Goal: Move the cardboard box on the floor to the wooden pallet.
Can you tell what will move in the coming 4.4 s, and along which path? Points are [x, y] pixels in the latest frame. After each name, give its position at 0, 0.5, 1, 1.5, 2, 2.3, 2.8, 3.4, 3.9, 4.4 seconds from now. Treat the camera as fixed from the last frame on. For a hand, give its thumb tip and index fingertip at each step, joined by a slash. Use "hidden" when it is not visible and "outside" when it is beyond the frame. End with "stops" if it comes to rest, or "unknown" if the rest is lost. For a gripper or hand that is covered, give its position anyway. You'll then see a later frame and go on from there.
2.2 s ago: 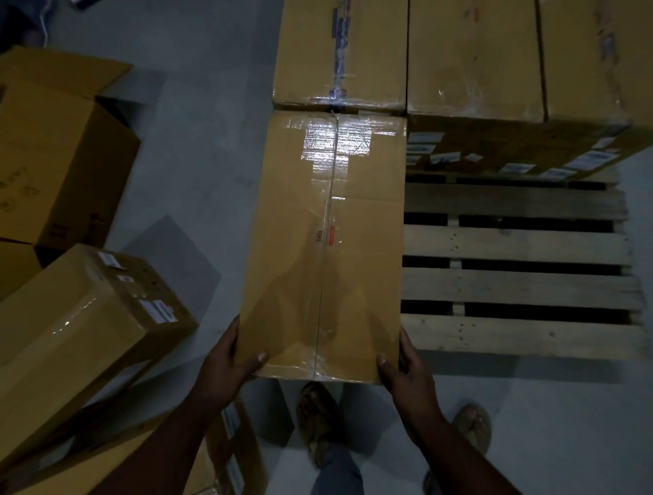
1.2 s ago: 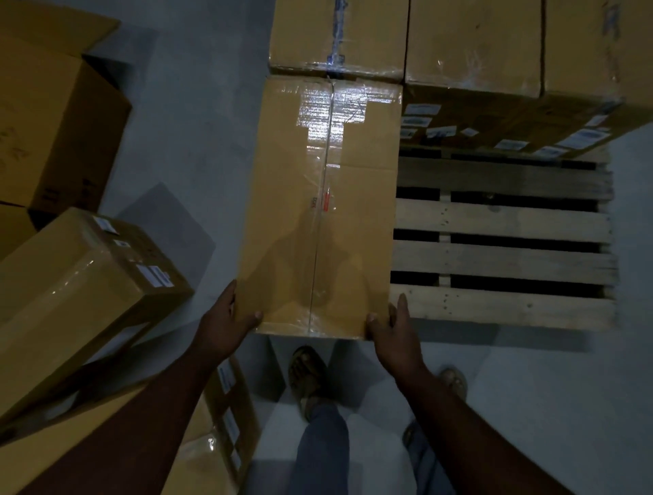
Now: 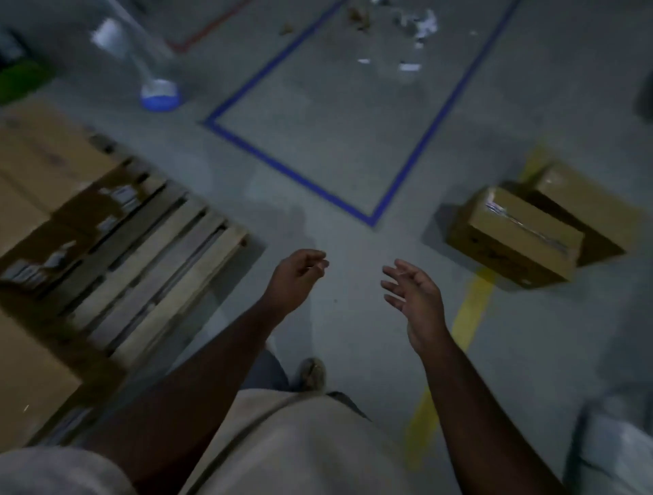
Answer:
cardboard box with blue printed tape: [515, 237] [515, 237] [515, 237] [515, 237] [532, 243] [539, 208] [523, 123] [406, 169] [251, 243] [83, 255]
left hand: [323, 267]/[324, 260] [470, 208]/[475, 203] [558, 181]/[560, 179] [522, 202]/[520, 199] [510, 201]/[501, 190] [542, 170]/[537, 164] [530, 80]/[514, 75] [407, 170]/[386, 172] [219, 288]/[203, 292] [62, 298]/[45, 301]
right hand: [397, 272]/[394, 266] [535, 219]/[528, 221] [583, 191]/[573, 199] [520, 223]/[503, 241] [512, 224]/[498, 239] [553, 209]/[554, 220] [574, 137]/[575, 142] [460, 147]/[450, 142] [304, 209]/[295, 201] [125, 237]/[132, 226]

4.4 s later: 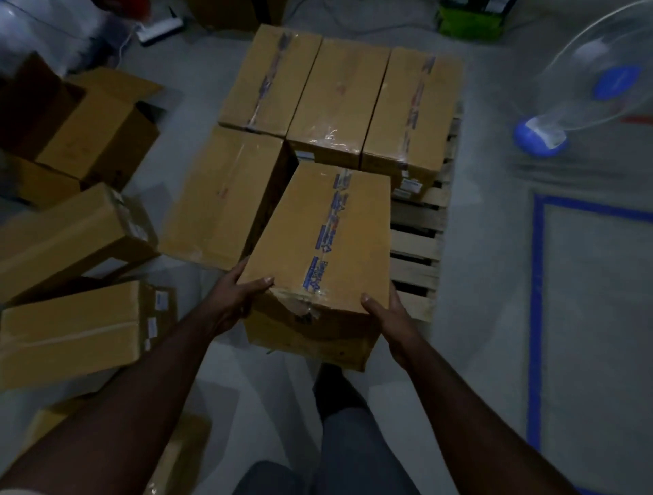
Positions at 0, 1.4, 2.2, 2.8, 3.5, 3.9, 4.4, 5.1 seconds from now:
cardboard box with blue printed tape: [324, 250] [306, 214] stops
left hand: [272, 282]/[266, 260] [245, 276]/[241, 248] [245, 264]/[246, 242] outside outside unknown
right hand: [360, 294]/[376, 276] [305, 276]/[329, 259] [295, 267]/[300, 259] outside unknown

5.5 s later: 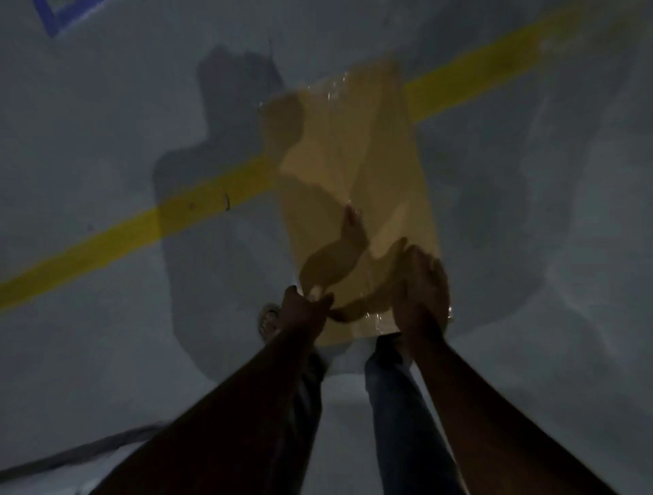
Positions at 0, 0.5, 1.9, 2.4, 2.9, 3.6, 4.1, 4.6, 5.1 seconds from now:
cardboard box with handwriting and barcode labels: [352, 204] [342, 197] outside outside outside outside outside outside outside
left hand: [332, 297]/[303, 293] [305, 305]/[289, 298] unknown
right hand: [402, 280]/[418, 255] [398, 286]/[423, 275] unknown

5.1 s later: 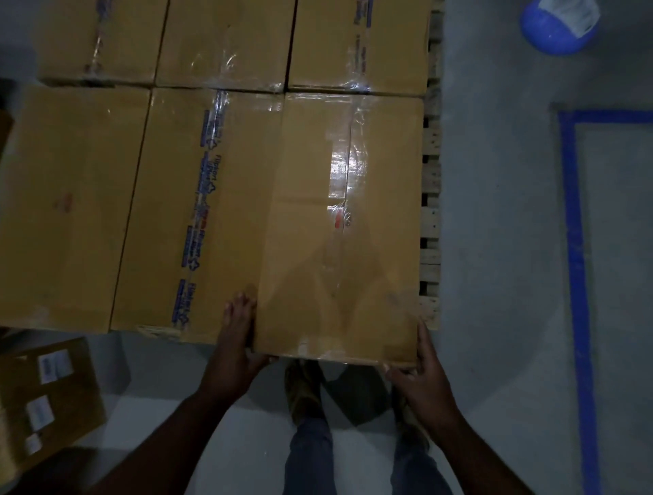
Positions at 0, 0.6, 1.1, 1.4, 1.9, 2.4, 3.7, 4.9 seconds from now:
cardboard box with handwriting and barcode labels: [342, 225] [349, 217] [405, 216] stops
left hand: [276, 355]/[248, 299] [272, 352]/[261, 299] [263, 417]/[257, 372] outside unknown
right hand: [382, 361]/[417, 317] [366, 361]/[389, 308] [365, 412]/[363, 364] unknown

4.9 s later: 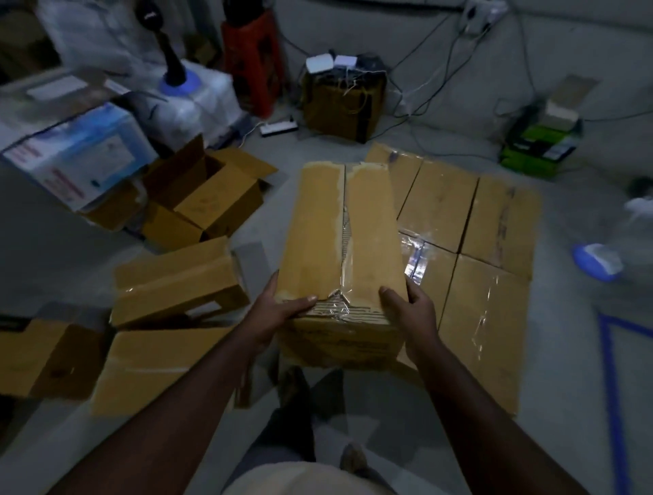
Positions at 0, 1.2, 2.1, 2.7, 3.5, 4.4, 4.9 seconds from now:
cardboard box with torn top edge: [342, 255] [384, 150] stops
left hand: [319, 300]/[298, 271] [361, 170]/[360, 155] [346, 181]/[353, 184] [339, 209]/[339, 210] [279, 270]/[280, 267] [145, 408]/[152, 403] [205, 381]/[203, 405]
right hand: [385, 290]/[395, 274] [396, 176]/[409, 173] [400, 199]/[395, 198] [383, 218]/[381, 217] [313, 250]/[308, 247] [154, 385]/[152, 386] [211, 356]/[208, 341]

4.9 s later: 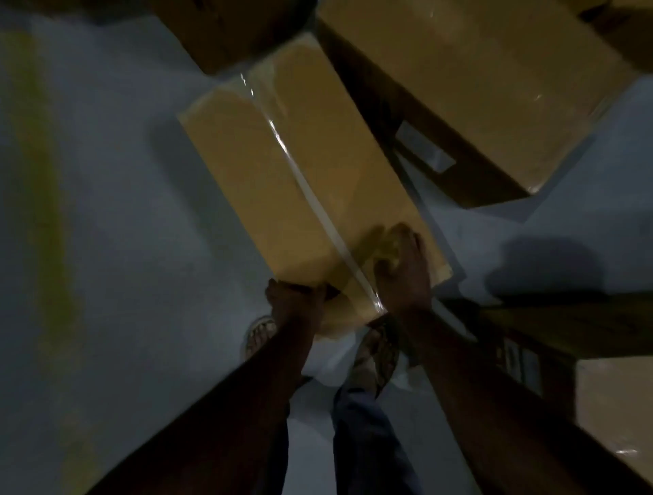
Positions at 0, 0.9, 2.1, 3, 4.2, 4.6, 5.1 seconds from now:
cardboard box with pale center seam: [311, 189] [312, 427] hidden outside outside outside outside
left hand: [334, 281]/[298, 287] outside unknown
right hand: [378, 263]/[397, 232] outside unknown

